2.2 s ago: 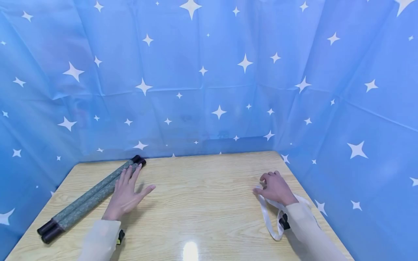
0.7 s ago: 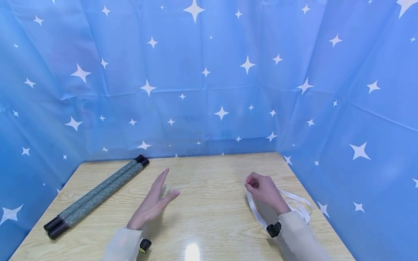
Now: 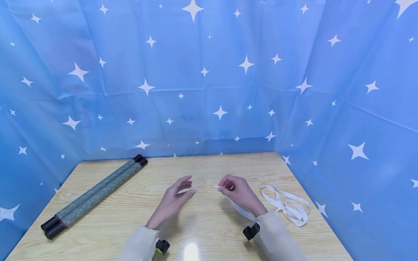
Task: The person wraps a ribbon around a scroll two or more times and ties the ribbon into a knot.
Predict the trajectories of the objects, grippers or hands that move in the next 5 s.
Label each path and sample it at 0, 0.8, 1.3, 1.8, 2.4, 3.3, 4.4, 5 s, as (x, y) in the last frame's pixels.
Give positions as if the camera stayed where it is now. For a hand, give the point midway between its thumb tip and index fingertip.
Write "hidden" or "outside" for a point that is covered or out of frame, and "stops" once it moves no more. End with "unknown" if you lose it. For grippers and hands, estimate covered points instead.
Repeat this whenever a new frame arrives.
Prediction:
white satin ribbon: (282, 207) (279, 204) (279, 205) (214, 185) (214, 179) (214, 177) (206, 193) (206, 195)
left hand: (198, 183) (209, 191) (204, 189) (187, 181) (163, 177) (136, 179) (120, 197) (121, 201)
right hand: (224, 189) (206, 192) (210, 196) (226, 189) (243, 183) (276, 176) (275, 190) (275, 192)

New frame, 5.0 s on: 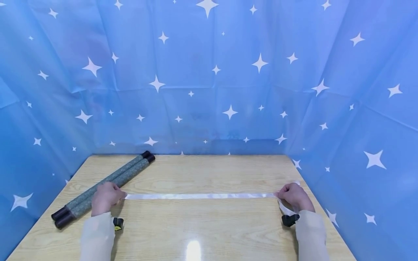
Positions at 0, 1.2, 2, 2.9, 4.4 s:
rolled green scroll with dark end caps: (103, 187) (106, 188) (107, 187) (129, 193) (203, 202)
left hand: (128, 197) (134, 173) (134, 173) (150, 167) (209, 174)

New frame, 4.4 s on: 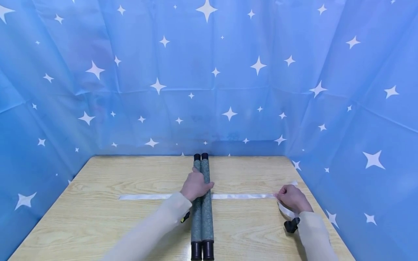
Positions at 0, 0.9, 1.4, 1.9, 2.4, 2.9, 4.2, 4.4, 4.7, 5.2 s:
left hand: (209, 174) (209, 179) (192, 179) (174, 190) (168, 196) (167, 196) (139, 195) (131, 194) (118, 195) (101, 200)
right hand: (283, 197) (283, 197) (283, 197) (283, 197) (283, 197) (283, 197) (286, 197) (290, 194) (298, 190) (309, 190)

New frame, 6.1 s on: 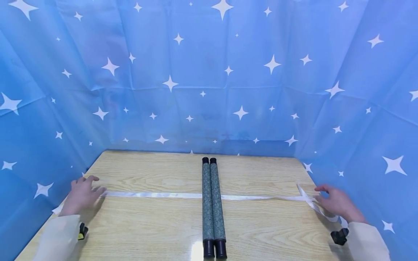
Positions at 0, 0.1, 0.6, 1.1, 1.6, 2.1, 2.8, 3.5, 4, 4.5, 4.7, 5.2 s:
white satin ribbon: (224, 197) (224, 197) (224, 197) (224, 197) (224, 197) (224, 197) (224, 197) (224, 197) (223, 196) (214, 179) (215, 179) (216, 184)
left hand: (108, 185) (111, 181) (147, 189) (167, 197) (170, 197) (171, 189) (184, 173) (203, 173) (216, 178) (222, 183) (222, 183) (218, 179)
right hand: (320, 193) (318, 190) (301, 195) (293, 201) (291, 201) (286, 194) (268, 176) (242, 170) (227, 173) (219, 179) (218, 180) (226, 184)

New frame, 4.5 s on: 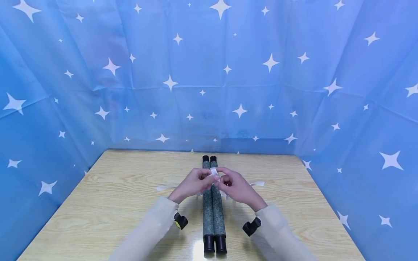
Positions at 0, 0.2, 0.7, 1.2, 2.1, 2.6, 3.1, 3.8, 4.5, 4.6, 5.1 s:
white satin ribbon: (214, 176) (215, 177) (216, 182) (216, 183) (214, 182) (213, 186) (219, 182) (216, 179) (213, 175) (214, 175) (215, 179)
left hand: (222, 180) (221, 180) (217, 176) (215, 172) (218, 173) (218, 174) (218, 174) (216, 170) (196, 163) (193, 163) (170, 162)
right hand: (218, 176) (217, 177) (225, 180) (242, 174) (223, 181) (222, 182) (227, 178) (225, 169) (253, 160) (258, 161) (280, 161)

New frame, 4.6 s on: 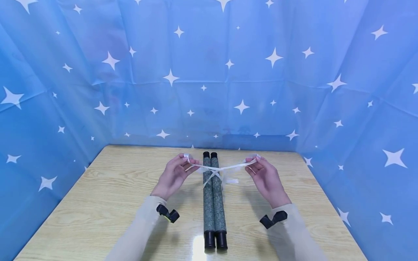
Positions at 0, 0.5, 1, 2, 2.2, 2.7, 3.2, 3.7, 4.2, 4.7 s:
white satin ribbon: (215, 172) (216, 176) (213, 184) (213, 188) stops
left hand: (194, 160) (171, 159) (150, 165) (146, 184) (144, 182) (118, 168) (106, 172) (111, 183) (161, 189) (182, 199)
right hand: (260, 158) (282, 158) (294, 166) (288, 181) (290, 180) (312, 171) (319, 181) (316, 185) (296, 192) (294, 200)

